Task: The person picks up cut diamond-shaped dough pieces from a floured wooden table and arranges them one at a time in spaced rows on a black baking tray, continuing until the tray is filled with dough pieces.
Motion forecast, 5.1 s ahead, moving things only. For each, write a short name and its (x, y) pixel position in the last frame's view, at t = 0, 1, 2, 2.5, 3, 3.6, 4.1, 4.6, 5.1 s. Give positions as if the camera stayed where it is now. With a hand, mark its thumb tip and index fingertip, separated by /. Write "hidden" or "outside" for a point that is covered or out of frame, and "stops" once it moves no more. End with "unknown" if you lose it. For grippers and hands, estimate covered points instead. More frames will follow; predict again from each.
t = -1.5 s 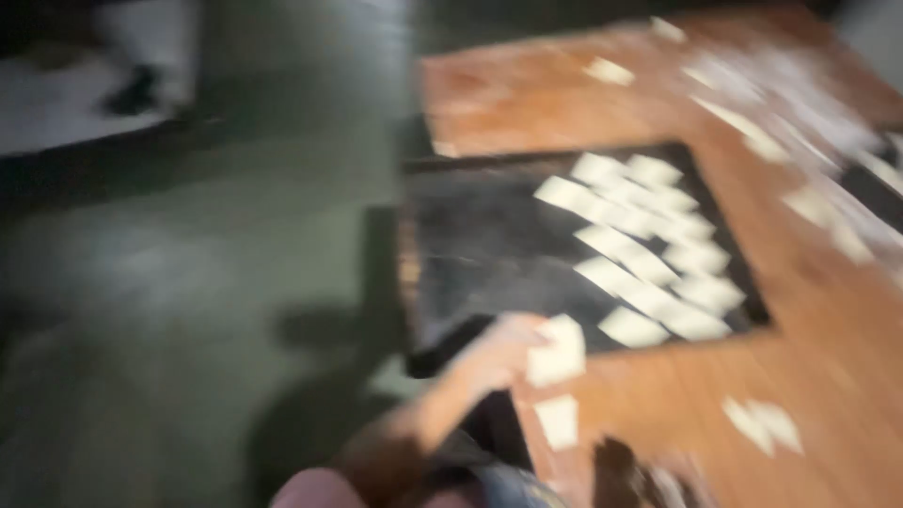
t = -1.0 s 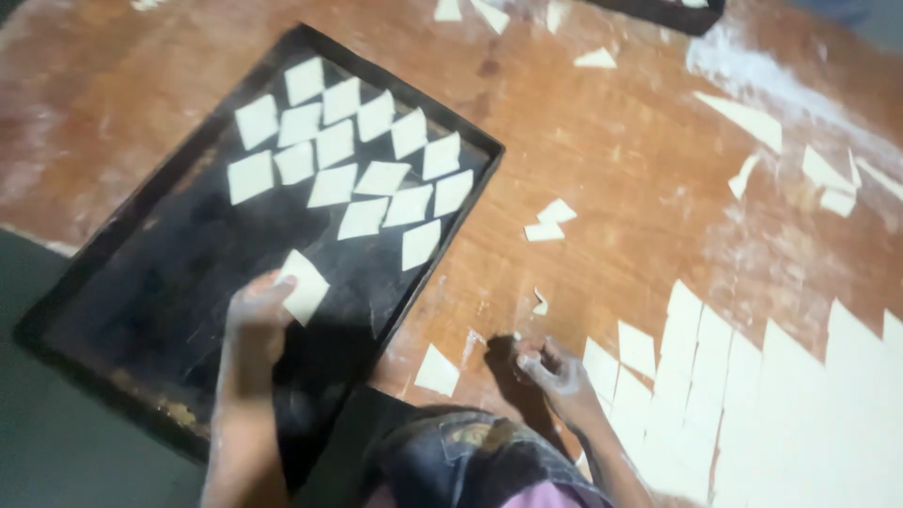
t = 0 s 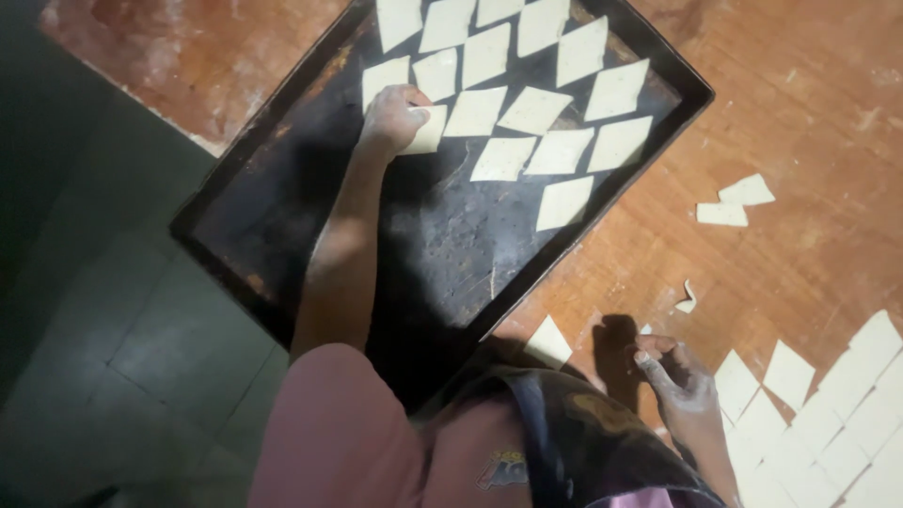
diamond-shaped dough piece: (789, 375) (794, 355) (531, 262) (454, 156) stops
diamond-shaped dough piece: (735, 384) (735, 384) (735, 384) (735, 384) (735, 384) (735, 384) (741, 366) (700, 348) (533, 237)
left hand: (423, 114)/(424, 108) (445, 189)/(430, 182) (530, 257)/(531, 246) (464, 143)/(462, 135) (460, 138)/(453, 131) (480, 184)/(469, 179) (542, 251)/(533, 239) (677, 348)/(690, 336) (541, 235)/(542, 226)
right hand: (643, 356)/(640, 344) (823, 363)/(827, 350) (678, 327)/(668, 320) (669, 348)/(664, 337) (679, 344)/(673, 337) (797, 373)/(805, 355) (757, 366)/(771, 365) (734, 359)/(727, 337) (673, 338)/(668, 322)

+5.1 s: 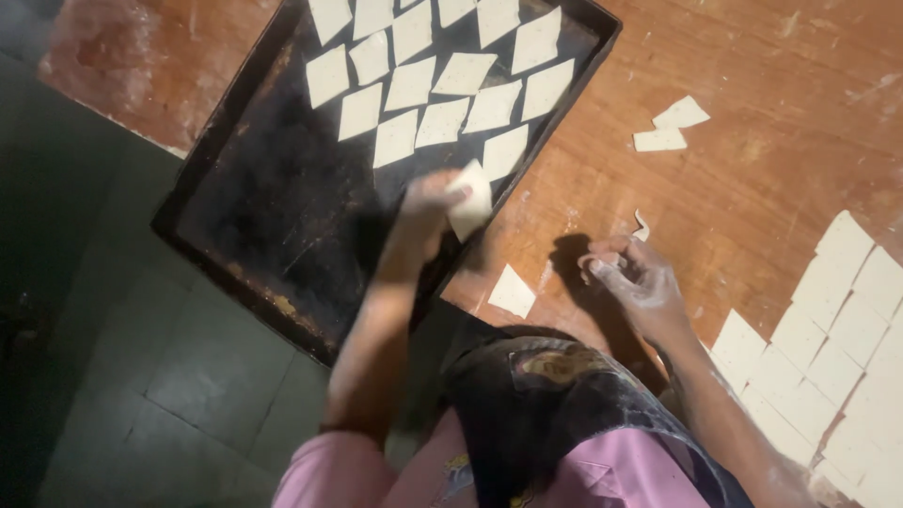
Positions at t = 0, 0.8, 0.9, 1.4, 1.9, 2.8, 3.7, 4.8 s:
diamond-shaped dough piece: (470, 199) (464, 159) (462, 157) (451, 159) stops
diamond-shaped dough piece: (738, 349) (738, 349) (738, 349) (738, 349) (744, 331) (517, 274) (290, 84) (280, 82)
left hand: (470, 193)/(475, 187) (458, 159)/(454, 142) (452, 162)/(448, 146) (453, 169)/(440, 143) (447, 202)/(433, 185) (526, 258)/(538, 250) (284, 80)/(286, 66) (372, 186)/(376, 178)
right hand: (596, 265)/(593, 252) (638, 277)/(636, 269) (668, 276)/(664, 272) (805, 321)/(807, 314) (750, 324)/(766, 314) (597, 261)/(595, 246) (616, 278)/(615, 272) (688, 345)/(700, 320)

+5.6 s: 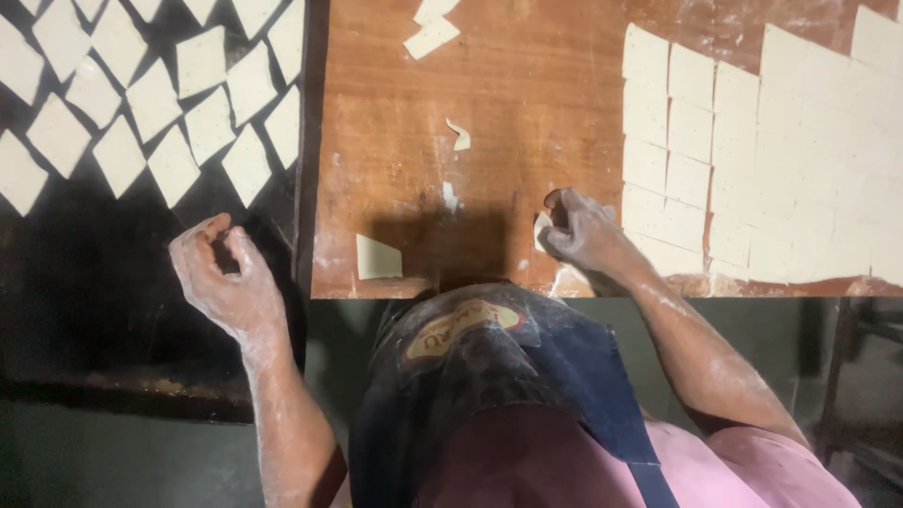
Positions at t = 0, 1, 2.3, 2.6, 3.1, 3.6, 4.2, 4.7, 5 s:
diamond-shaped dough piece: (545, 230) (402, 220) (68, 205) (81, 197) (58, 179) stops
diamond-shaped dough piece: (608, 238) (608, 238) (608, 238) (608, 238) (595, 237) (582, 236) (574, 204) (403, 198) (212, 220)
left hand: (238, 236)/(225, 223) (399, 218)/(423, 204) (90, 198)/(79, 191) (103, 193)/(74, 189) (88, 201)/(87, 204) (138, 179)/(102, 165) (431, 184)/(425, 155) (365, 201)/(385, 180) (155, 230)/(194, 206)
right hand: (549, 229)/(556, 211) (425, 207)/(419, 183) (416, 214)/(416, 205) (427, 212)/(427, 205) (512, 211)/(516, 201) (594, 235)/(597, 205) (586, 197)/(589, 192) (413, 192)/(407, 151) (397, 188)/(394, 166)

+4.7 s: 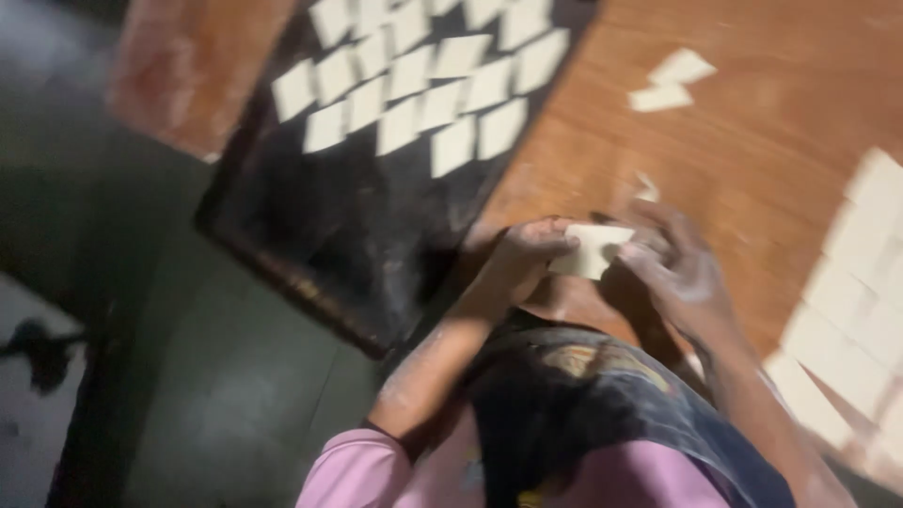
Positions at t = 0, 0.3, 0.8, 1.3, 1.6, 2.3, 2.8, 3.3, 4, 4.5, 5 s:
diamond-shaped dough piece: (593, 250) (430, 200) (368, 160) (362, 159) stops
diamond-shaped dough piece: (875, 176) (875, 176) (875, 176) (875, 176) (875, 176) (862, 198) (797, 177) (467, 222) (414, 173) stops
left hand: (569, 240)/(588, 229) (407, 194)/(433, 186) (353, 154)/(353, 148) (339, 161)/(332, 151) (365, 175)/(360, 171) (438, 218)/(434, 210) (524, 199)/(535, 197) (460, 217)/(469, 209) (405, 169)/(399, 160) (409, 180)/(386, 169) (440, 196)/(430, 191)
right hand: (627, 252)/(631, 215) (599, 240)/(600, 220) (606, 245)/(605, 232) (612, 251)/(610, 241) (687, 266)/(684, 263) (865, 192)/(888, 179) (816, 169)/(829, 158) (571, 222)/(568, 206) (629, 251)/(625, 244) (662, 248)/(658, 244) outside

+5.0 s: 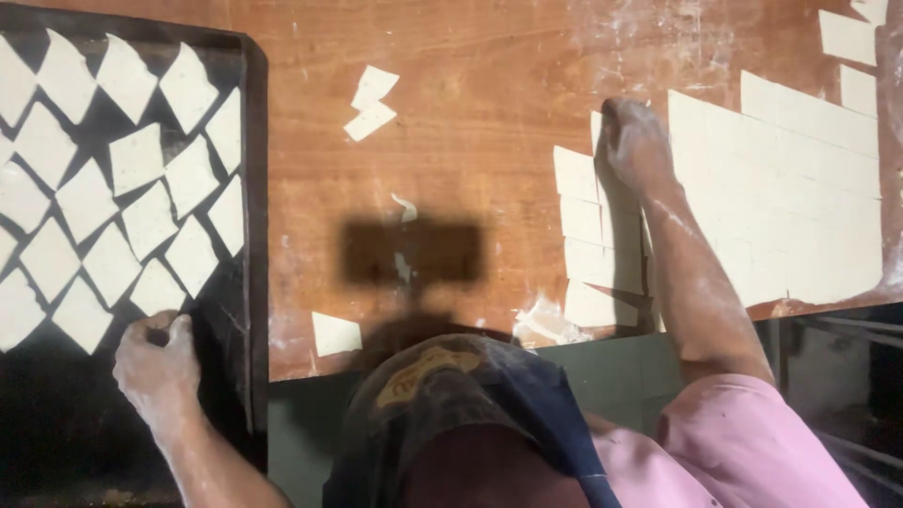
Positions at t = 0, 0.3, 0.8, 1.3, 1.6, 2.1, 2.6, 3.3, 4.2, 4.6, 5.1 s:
diamond-shaped dough piece: (601, 130) (601, 135) (498, 195) (248, 337) (209, 306) (222, 295) (229, 288) stops
diamond-shaped dough piece: (615, 183) (615, 183) (615, 183) (615, 183) (615, 183) (615, 183) (615, 183) (541, 161) (310, 289) (205, 347) (119, 347)
diamond-shaped dough piece: (576, 174) (576, 174) (576, 174) (576, 174) (576, 174) (576, 174) (576, 174) (525, 167) (352, 317) stops
left hand: (185, 322)/(171, 322) (208, 313)/(191, 311) (334, 278)/(328, 259) (219, 346)/(231, 327) (178, 309)/(192, 296) (209, 305)/(189, 298) (227, 309)/(213, 308) (248, 305)/(236, 297) (287, 320)/(300, 268) (199, 348)/(198, 328) (102, 351)/(103, 337)
right hand: (610, 123)/(611, 106) (601, 134)/(607, 118) (504, 184)/(512, 167) (344, 302)/(342, 285) (385, 291)/(382, 280) (405, 280)/(403, 270) (573, 168)/(577, 143) (546, 164)/(552, 158) (323, 266)/(321, 260) (328, 283)/(319, 273) (401, 276)/(394, 271)

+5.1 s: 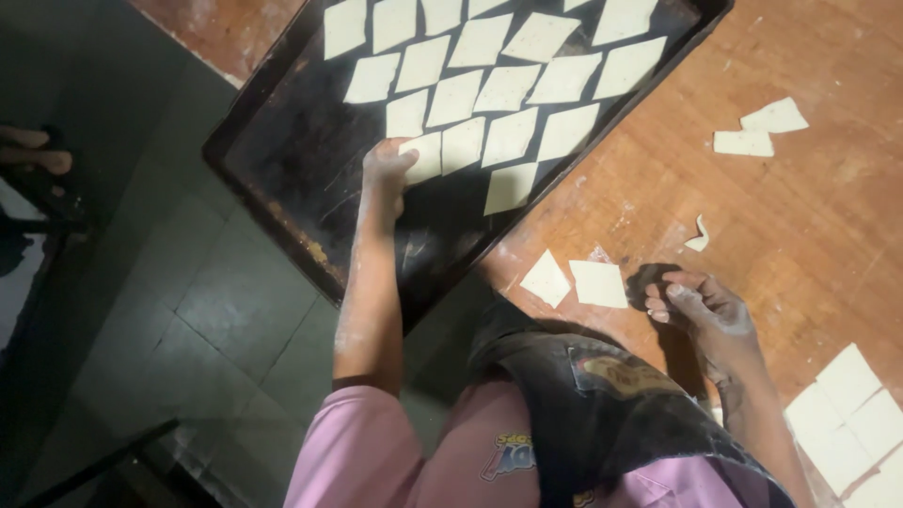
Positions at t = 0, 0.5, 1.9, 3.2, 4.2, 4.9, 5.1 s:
diamond-shaped dough piece: (598, 284) (598, 284) (538, 256) (332, 68) hidden hidden (391, 77)
diamond-shaped dough piece: (849, 378) (849, 378) (849, 378) (849, 378) (849, 378) outside (790, 329)
left hand: (414, 152)/(416, 142) (423, 176)/(401, 160) (522, 245)/(540, 235) (320, 51)/(322, 40) (469, 88)/(458, 81) (652, 232)/(655, 208) (700, 297)/(720, 273)
right hand: (674, 289)/(666, 280) (645, 278)/(648, 264) (627, 318)/(631, 302) (572, 290)/(575, 280) (882, 365)/outside outside (839, 339)/(835, 334)

